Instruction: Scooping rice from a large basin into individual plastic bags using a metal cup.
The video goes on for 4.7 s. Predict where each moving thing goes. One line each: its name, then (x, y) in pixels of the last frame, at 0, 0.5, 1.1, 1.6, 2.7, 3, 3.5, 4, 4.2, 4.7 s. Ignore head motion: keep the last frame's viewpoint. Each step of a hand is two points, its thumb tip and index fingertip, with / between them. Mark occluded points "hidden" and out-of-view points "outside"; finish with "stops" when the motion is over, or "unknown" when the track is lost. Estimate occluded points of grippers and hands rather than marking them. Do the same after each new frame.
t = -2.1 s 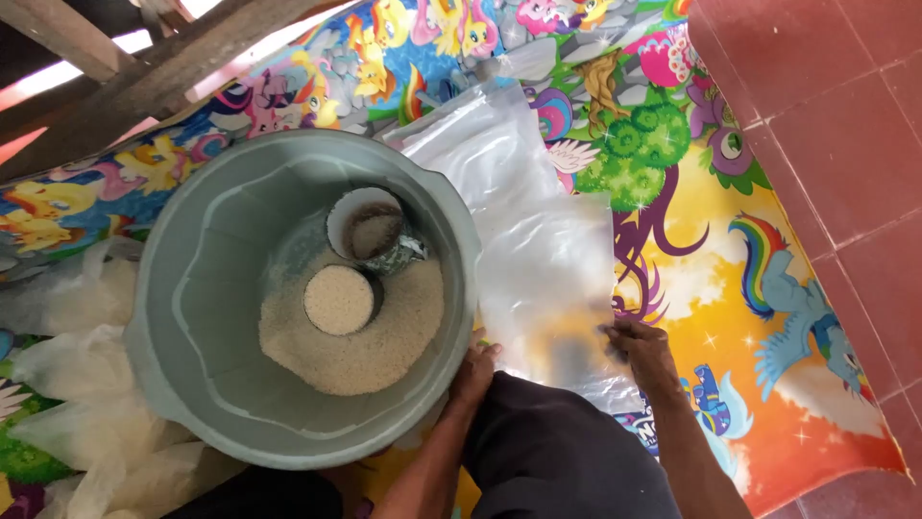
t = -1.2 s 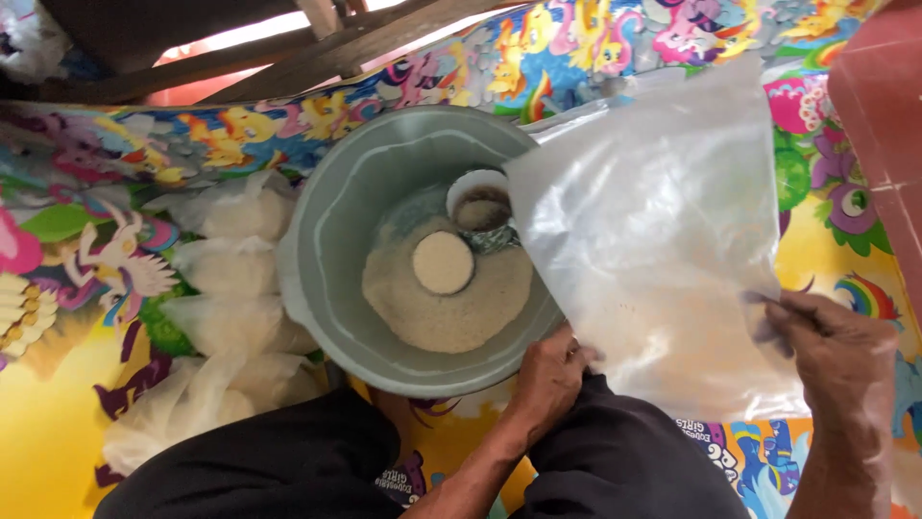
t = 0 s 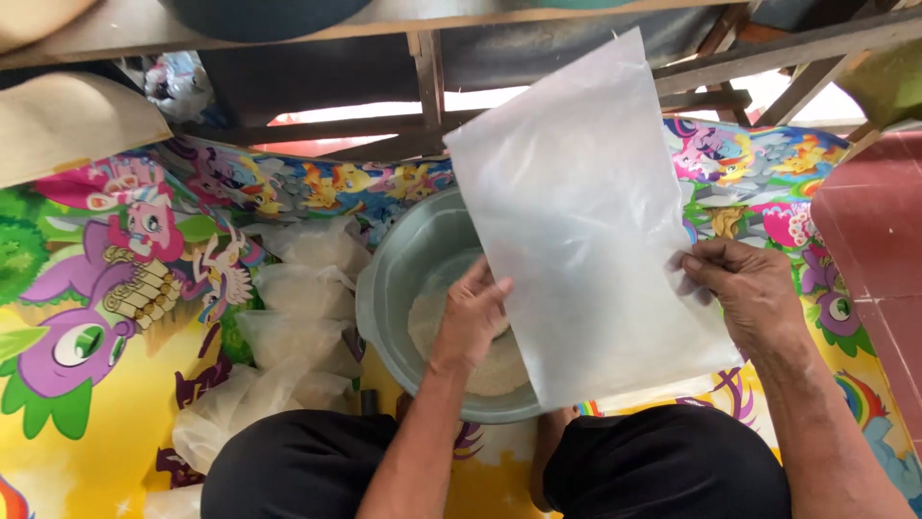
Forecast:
clear plastic bag: (588, 223) (592, 207) (553, 225) (549, 248) (555, 253) (539, 276) (506, 259) (544, 304) (538, 321) (572, 331)
left hand: (506, 286)/(509, 249) (475, 216)/(492, 187) (518, 348)/(444, 262) (486, 321)/(474, 294) (481, 312)/(483, 299) (501, 302)/(511, 296) (432, 277)/(436, 275) (494, 335)/(511, 332) (450, 287)/(483, 292) (448, 300)/(493, 315)
right hand: (690, 266)/(686, 251) (702, 258)/(699, 244) (625, 219)/(633, 209) (608, 222)/(613, 214) (616, 222)/(641, 216) (599, 279)/(596, 240) (592, 323)/(573, 310) (607, 246)/(604, 252) (595, 289)/(594, 301) (664, 262)/(644, 267)

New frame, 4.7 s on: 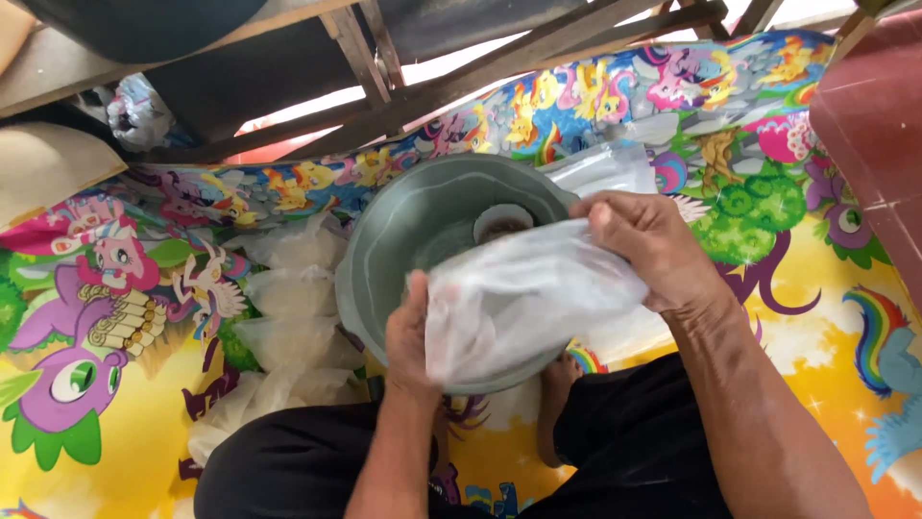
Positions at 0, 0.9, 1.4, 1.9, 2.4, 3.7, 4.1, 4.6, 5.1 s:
clear plastic bag: (526, 296) (500, 231) (453, 183) (457, 218) (459, 215) (469, 247) (471, 234) (481, 273) (467, 290)
dark metal cup: (473, 294) (473, 294) (473, 294) (473, 294) (473, 294) (475, 303) (472, 303) (487, 359) (485, 370)
left hand: (408, 283)/(453, 292) (440, 297)/(409, 243) (393, 270)/(378, 236) (406, 273)/(402, 273) (407, 264)/(407, 257) (447, 252)/(445, 255) (446, 259)/(445, 257) (455, 321)/(453, 304) (447, 341)/(449, 317)
right hand: (597, 210)/(581, 219) (560, 272)/(570, 211) (571, 241)/(561, 199) (524, 238)/(530, 220) (517, 239)/(518, 224) (492, 279)/(492, 271) (491, 272)/(489, 287) (521, 334)/(520, 339) (520, 358)/(516, 332)

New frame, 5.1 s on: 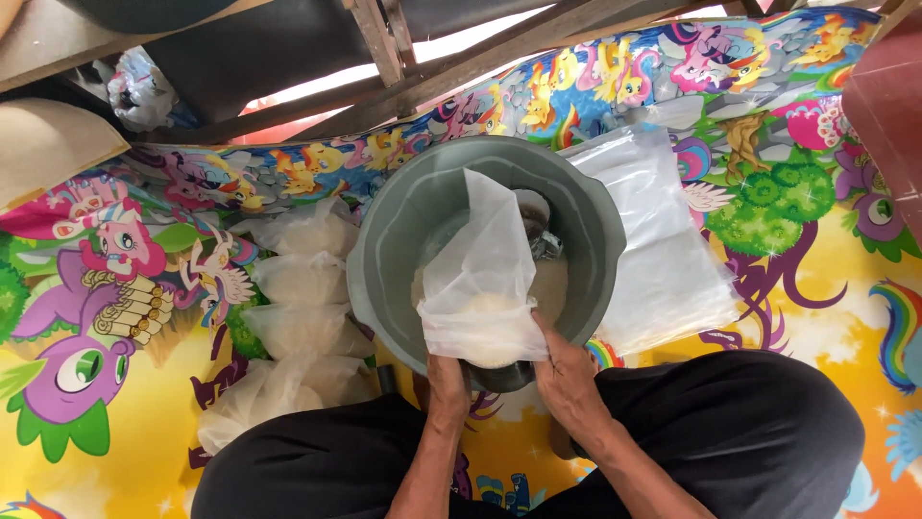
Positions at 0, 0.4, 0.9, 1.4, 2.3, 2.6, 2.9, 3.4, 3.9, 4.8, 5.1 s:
clear plastic bag: (481, 277) (474, 280) (479, 260) (456, 275) (476, 288) (478, 289) (477, 290) (474, 281) (473, 281) (468, 280) (483, 285)
dark metal cup: (498, 358) (493, 362) (515, 357) (523, 346) (544, 327) (543, 323) (537, 315) (531, 285) (539, 277) (531, 269) (536, 264)
left hand: (461, 329)/(463, 304) (455, 323)/(459, 299) (445, 323)/(464, 297) (432, 310)/(479, 308) (484, 322)/(504, 321) (479, 316)/(519, 320) (481, 318)/(509, 315) (488, 311)/(505, 304) (487, 309)/(515, 304) (461, 288)/(421, 298) (459, 266)/(459, 261)
right hand: (535, 346)/(531, 319) (498, 371)/(526, 310) (493, 360)/(538, 274) (519, 352)/(518, 279) (537, 322)/(527, 275) (532, 318)/(528, 268) (520, 307)/(539, 260) (495, 304)/(573, 272) (517, 283)/(582, 259) (508, 273)/(565, 239) (517, 270)/(572, 235)

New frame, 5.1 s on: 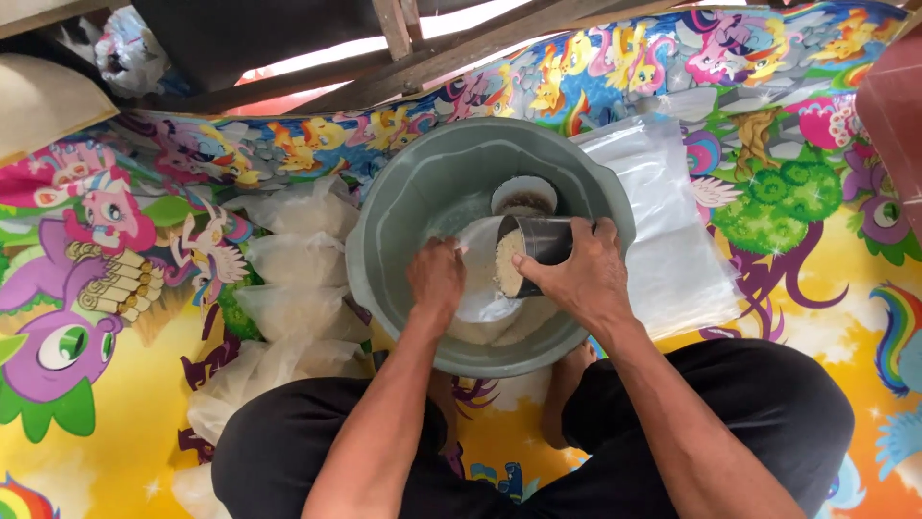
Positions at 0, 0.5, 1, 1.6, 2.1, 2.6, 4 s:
clear plastic bag: (481, 274) (493, 260) (494, 256) (489, 253) (485, 251) (484, 240) (476, 258)
dark metal cup: (539, 255) (548, 216) (544, 180) (550, 162) (527, 152) (511, 152) (486, 160)
left hand: (458, 253)/(459, 249) (465, 227)/(464, 241) (450, 221)/(456, 240) (449, 230)/(445, 245) (441, 225)/(439, 232) (490, 276)/(492, 275) (485, 306)/(482, 291)
right hand: (519, 260)/(576, 227) (516, 232)/(578, 177) (504, 204)/(564, 146) (532, 199)/(571, 127) (507, 196)/(543, 115) (493, 198)/(524, 115) (476, 215)/(494, 127)

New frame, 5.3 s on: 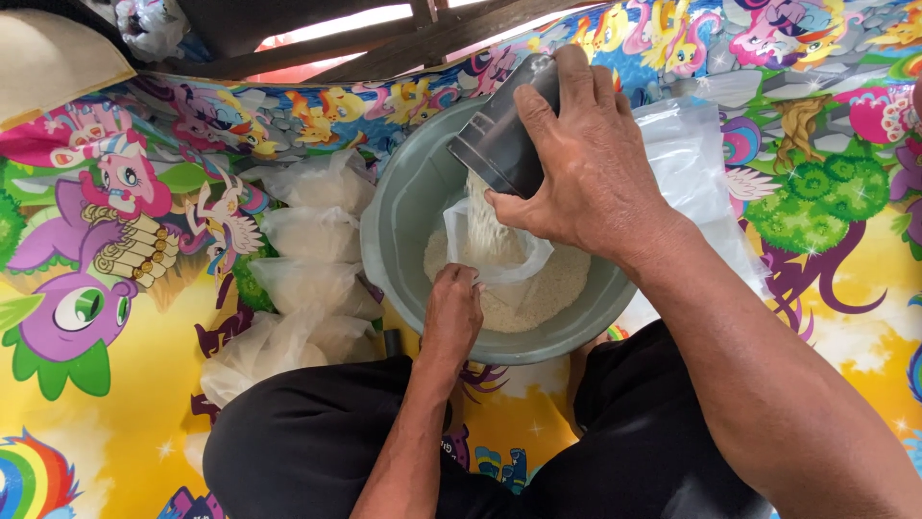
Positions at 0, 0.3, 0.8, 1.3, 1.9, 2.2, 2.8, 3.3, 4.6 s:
dark metal cup: (510, 133) (499, 134) (494, 128) (507, 128) (489, 136) (495, 132) (490, 132) (488, 127) (488, 124)
right hand: (505, 190)/(523, 95) (500, 192)/(515, 96) (496, 191)/(513, 95) (508, 192)/(525, 93) (497, 197)/(507, 100) (501, 191)/(514, 96) (498, 194)/(508, 96) (496, 187)/(505, 94) (495, 195)/(492, 99)

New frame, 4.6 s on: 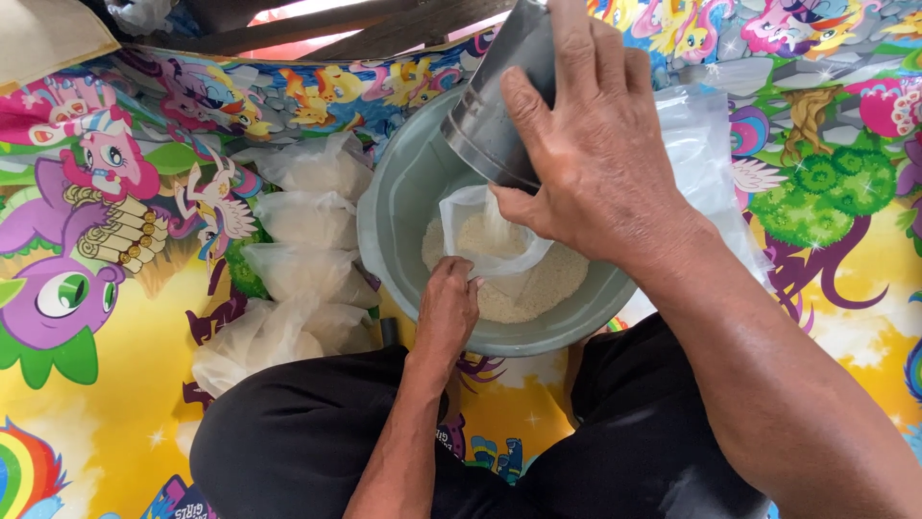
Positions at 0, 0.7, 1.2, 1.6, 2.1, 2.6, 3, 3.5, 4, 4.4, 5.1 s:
clear plastic bag: (491, 234) (482, 234) (479, 236) (480, 237) (480, 237) (487, 256) (475, 217) (459, 162) (465, 175) (467, 161) (479, 147)
dark metal cup: (510, 98) (521, 113) (853, 98) (681, 233) (680, 242) stops
left hand: (475, 284)/(471, 270) (474, 280)/(470, 262) (467, 284)/(470, 265) (426, 244)/(419, 233) (449, 253)/(425, 271) (487, 295)/(489, 304) (429, 250)/(435, 255) (378, 129)/(379, 138) (446, 181)/(413, 177) (408, 177)/(411, 187) (493, 186)/(493, 168)
right hand: (504, 177)/(507, 73) (511, 206)/(506, 113) (908, 137)/(883, 133) (703, 248)/(692, 243) (700, 214)/(717, 207) (482, 221)/(495, 207) (510, 165)/(525, 173) (503, 132)/(521, 169) (505, 161)/(514, 177) (537, 122)/(538, 144) (576, 206)/(569, 209)

